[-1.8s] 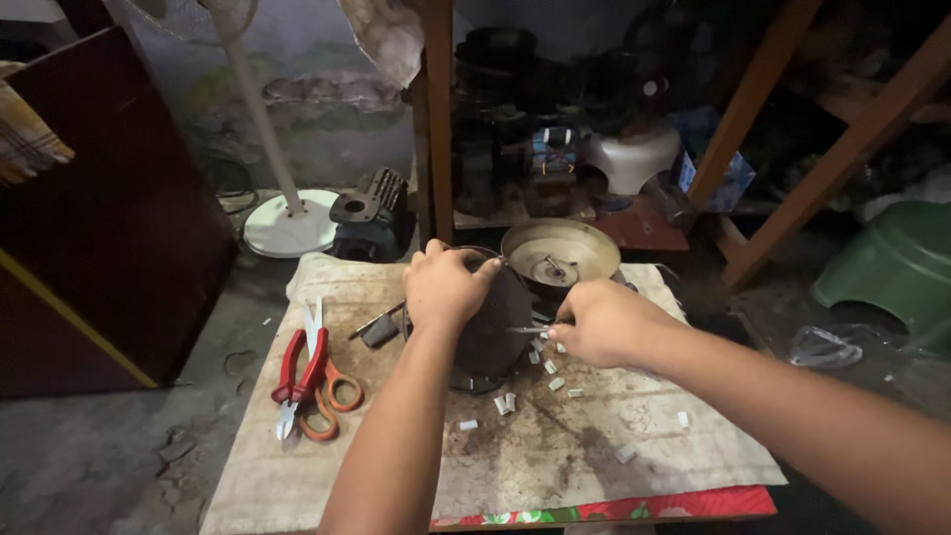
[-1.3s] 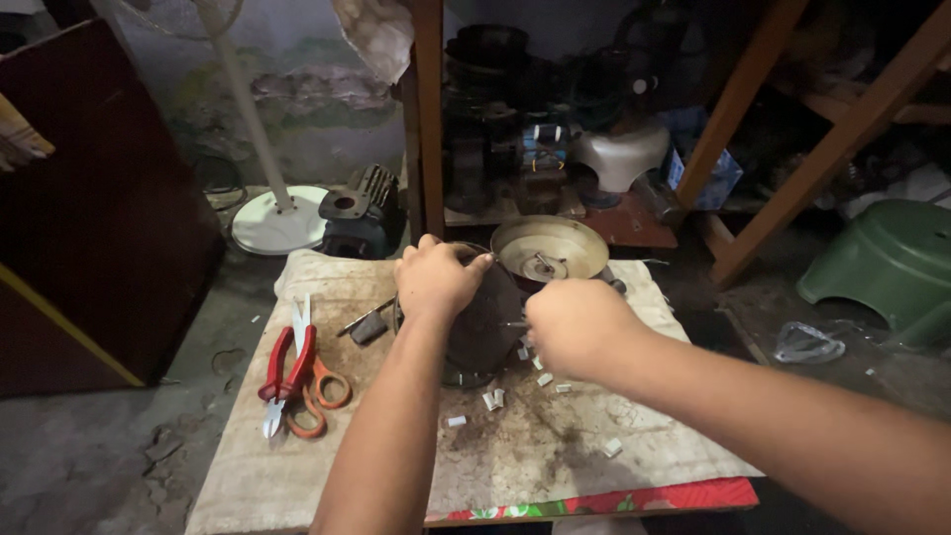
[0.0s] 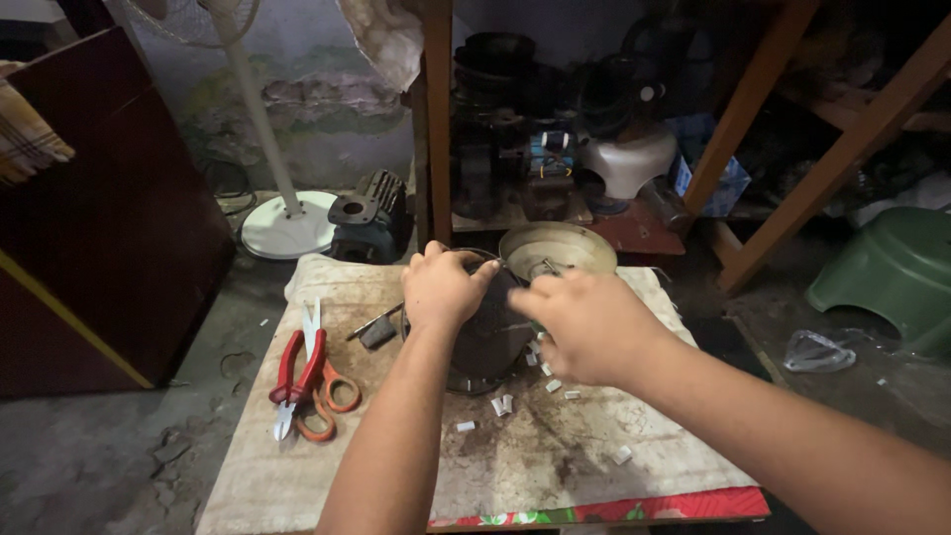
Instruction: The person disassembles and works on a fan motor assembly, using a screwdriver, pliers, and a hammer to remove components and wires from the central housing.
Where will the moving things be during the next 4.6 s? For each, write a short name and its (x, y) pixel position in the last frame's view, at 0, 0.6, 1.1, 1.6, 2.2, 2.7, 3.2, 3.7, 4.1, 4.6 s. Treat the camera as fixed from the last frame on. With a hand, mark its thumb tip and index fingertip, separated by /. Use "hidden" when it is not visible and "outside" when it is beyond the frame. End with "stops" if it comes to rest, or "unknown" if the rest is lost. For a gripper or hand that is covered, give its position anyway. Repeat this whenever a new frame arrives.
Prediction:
green-handled screwdriver: hidden (539, 331) (549, 332) (552, 334) (533, 335) (595, 328) hidden hidden hidden hidden
right hand: (544, 339)/(517, 303) (562, 329)/(586, 331) (572, 346)/(591, 348) (569, 347)/(582, 340) (556, 361)/(545, 334) (607, 345)/(615, 322) (492, 332)/(504, 338) (491, 345)/(509, 337) (489, 339)/(508, 334) (495, 350)/(496, 341)

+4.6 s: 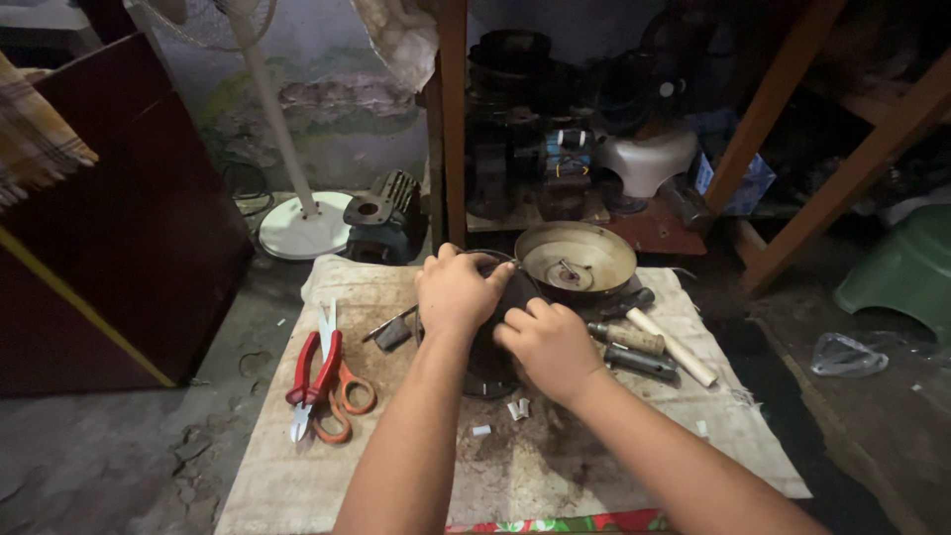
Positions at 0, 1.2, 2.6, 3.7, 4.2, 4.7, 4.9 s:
green-handled screwdriver: hidden (607, 378) (607, 378) (567, 334) stops
right hand: (513, 351)/(514, 343) (517, 350)/(516, 333) (596, 260)/(603, 261) (574, 337)/(569, 319) (580, 340)/(572, 331) stops

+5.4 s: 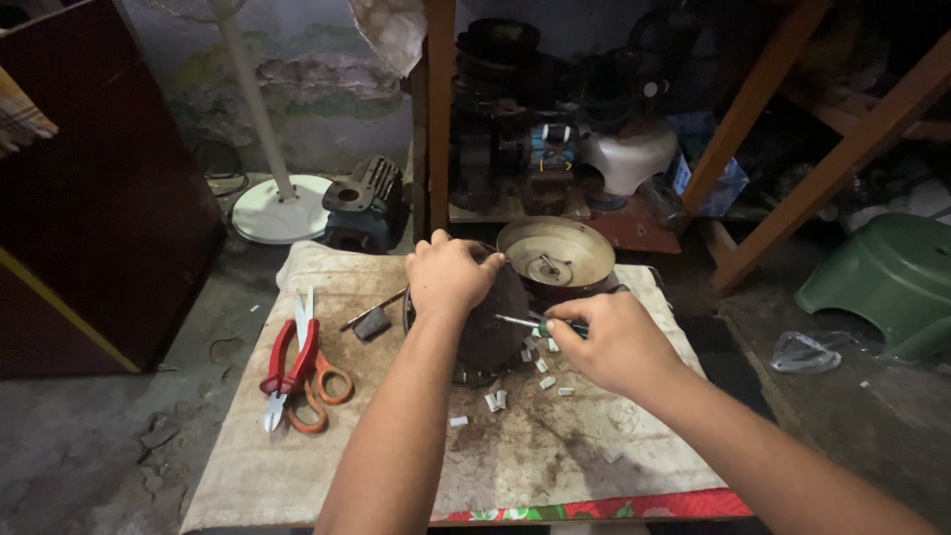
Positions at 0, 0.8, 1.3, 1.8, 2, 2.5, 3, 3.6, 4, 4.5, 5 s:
green-handled screwdriver: (544, 327) (535, 321) (509, 317) (517, 315) (541, 316) (529, 315) (540, 318) (569, 334) (619, 387) stops
left hand: (503, 259)/(486, 254) (502, 262)/(485, 254) (501, 261)/(484, 256) (502, 257)/(484, 253) (501, 256)/(484, 251) (501, 259)/(482, 252) (502, 258)/(484, 255) (502, 260)/(483, 255) (500, 260)/(483, 256) (499, 260)/(479, 254) (499, 281)/(484, 251)
right hand: (552, 324)/(552, 314) (538, 326)/(544, 318) (538, 332)/(532, 312) (549, 329)/(527, 312) (543, 327)/(548, 310) (548, 324)/(529, 305) (553, 315)/(571, 325) (592, 342)/(589, 317) (525, 323)/(531, 319) (469, 323)/(485, 315) (477, 318)/(492, 307)

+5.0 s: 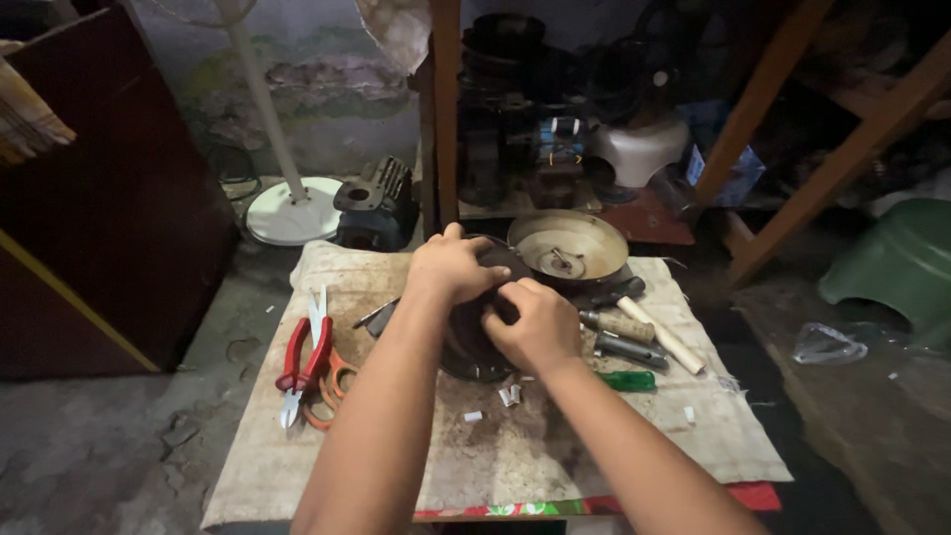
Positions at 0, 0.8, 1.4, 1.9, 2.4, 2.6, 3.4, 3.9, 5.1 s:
left hand: (507, 276)/(491, 247) (504, 276)/(485, 248) (496, 253)/(484, 245) (492, 279)/(482, 247) (486, 275)/(475, 243) (487, 274)/(475, 242) (498, 269)/(477, 243) (495, 271)/(476, 245) (496, 245)/(483, 252)
right hand: (485, 314)/(500, 303) (486, 322)/(490, 309) (485, 326)/(486, 309) (513, 311)/(514, 298) (515, 322)/(519, 283) (515, 329)/(519, 300) (421, 368)/(444, 349) (495, 382)/(483, 341) (514, 331)/(521, 295)

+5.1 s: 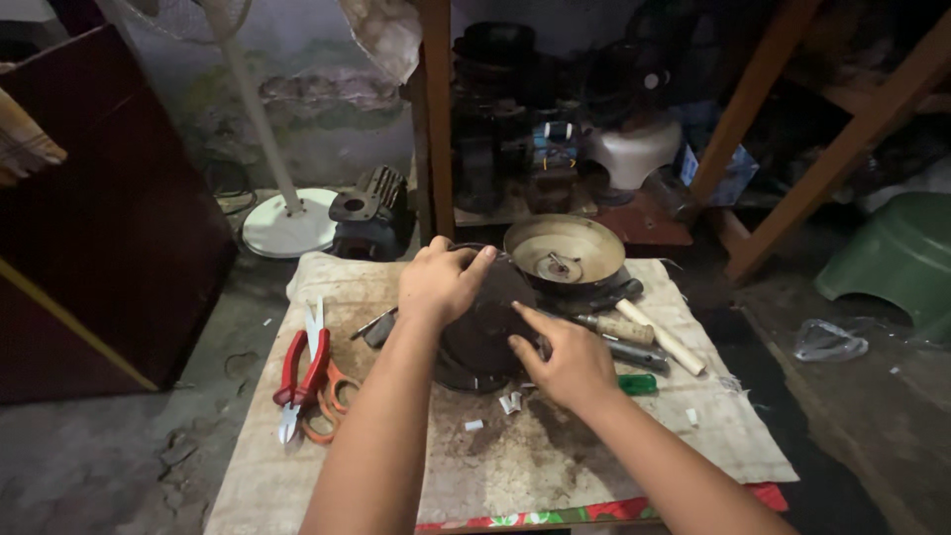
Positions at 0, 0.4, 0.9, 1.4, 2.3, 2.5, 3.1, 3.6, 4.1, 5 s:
left hand: (492, 253)/(478, 260) (490, 252)/(476, 257) (481, 238)/(473, 254) (465, 221)/(448, 246) (478, 225)/(452, 250) (475, 226)/(451, 251) (471, 233)/(457, 245) (471, 231)/(448, 248) (469, 230)/(452, 248) (473, 234)/(462, 245)
right hand: (512, 340)/(518, 303) (480, 319)/(487, 305) (481, 320)/(488, 315) (477, 326)/(484, 317) (474, 333)/(481, 318) (477, 332)/(484, 317) (472, 336)/(471, 322) (577, 268)/(576, 273) (485, 310)/(522, 245) (485, 356)/(495, 305)

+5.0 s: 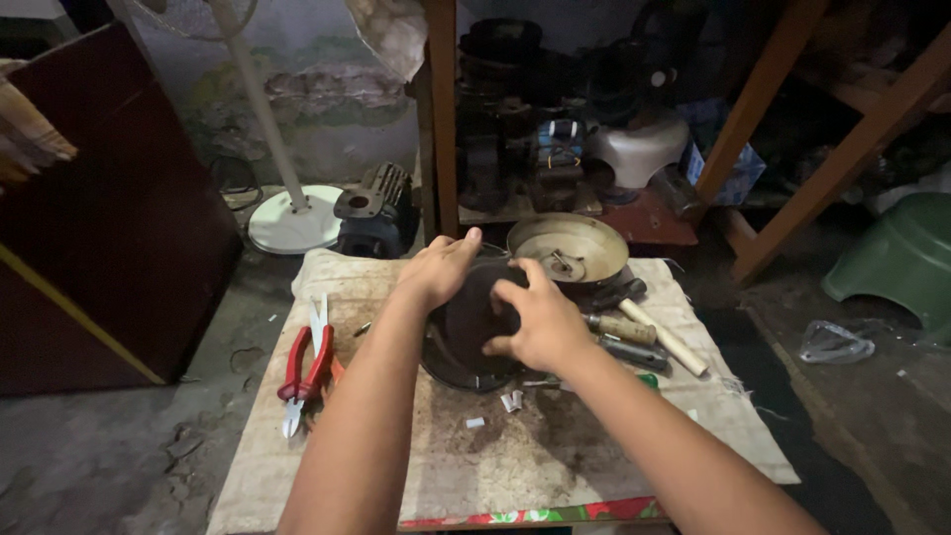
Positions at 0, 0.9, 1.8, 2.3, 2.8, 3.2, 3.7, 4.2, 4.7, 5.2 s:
grey metal pipe: (635, 354) (635, 354) (635, 354) (635, 354) (635, 354) (628, 341) (589, 318) (535, 329) (545, 329) (536, 326)
small black round cap: hidden (584, 373) (532, 374) stops
left hand: (477, 231)/(466, 243) (486, 254)/(474, 250) (486, 252)/(473, 252) (497, 261)/(475, 253) (500, 258)/(475, 254) (497, 258)/(477, 255) (495, 262)/(473, 258) (495, 262)/(471, 257) (497, 343)/(508, 302) (510, 339)/(505, 313)
right hand: (488, 352)/(498, 302) (570, 377)/(577, 359) (576, 354)/(582, 338) (574, 366)/(580, 344) (623, 332)/(642, 307) (608, 350)/(612, 319) (562, 324)/(566, 296) (523, 335)/(531, 305) (520, 336)/(531, 306) (638, 315)/(652, 283)

